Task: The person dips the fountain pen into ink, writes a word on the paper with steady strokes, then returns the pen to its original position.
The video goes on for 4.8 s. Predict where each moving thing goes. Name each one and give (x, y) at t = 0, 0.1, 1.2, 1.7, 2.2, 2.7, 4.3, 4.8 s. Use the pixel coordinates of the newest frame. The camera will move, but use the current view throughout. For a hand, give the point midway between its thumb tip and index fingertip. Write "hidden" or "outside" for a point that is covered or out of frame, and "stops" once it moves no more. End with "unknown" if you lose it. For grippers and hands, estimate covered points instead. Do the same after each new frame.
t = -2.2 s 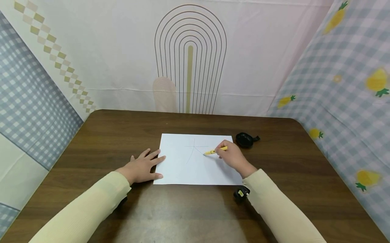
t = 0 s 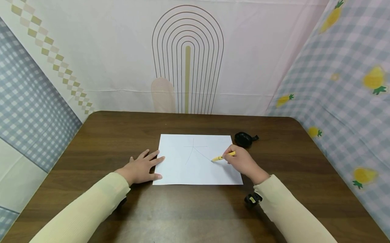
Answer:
yellow fountain pen: (224, 157) (224, 157) (226, 154) (227, 152) (230, 150) (233, 148) (249, 143) (251, 143)
right hand: (225, 156) (225, 156) (228, 153) (228, 151) (231, 149) (235, 147) (251, 143) (253, 144)

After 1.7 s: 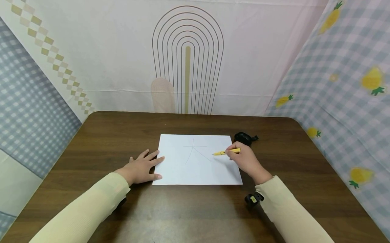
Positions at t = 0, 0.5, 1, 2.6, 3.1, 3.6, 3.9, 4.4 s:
yellow fountain pen: (227, 153) (230, 150) (233, 148) (248, 144) (250, 144) (252, 143) (254, 142) (257, 142)
right hand: (228, 151) (231, 149) (234, 147) (251, 144) (253, 144) (257, 145) (258, 144) (259, 143)

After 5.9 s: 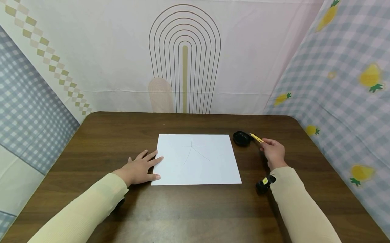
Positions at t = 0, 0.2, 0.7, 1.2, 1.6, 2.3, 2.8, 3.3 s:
right hand: (263, 141) (263, 141) (262, 142) (262, 143) (260, 144) (259, 146) (259, 147) unknown

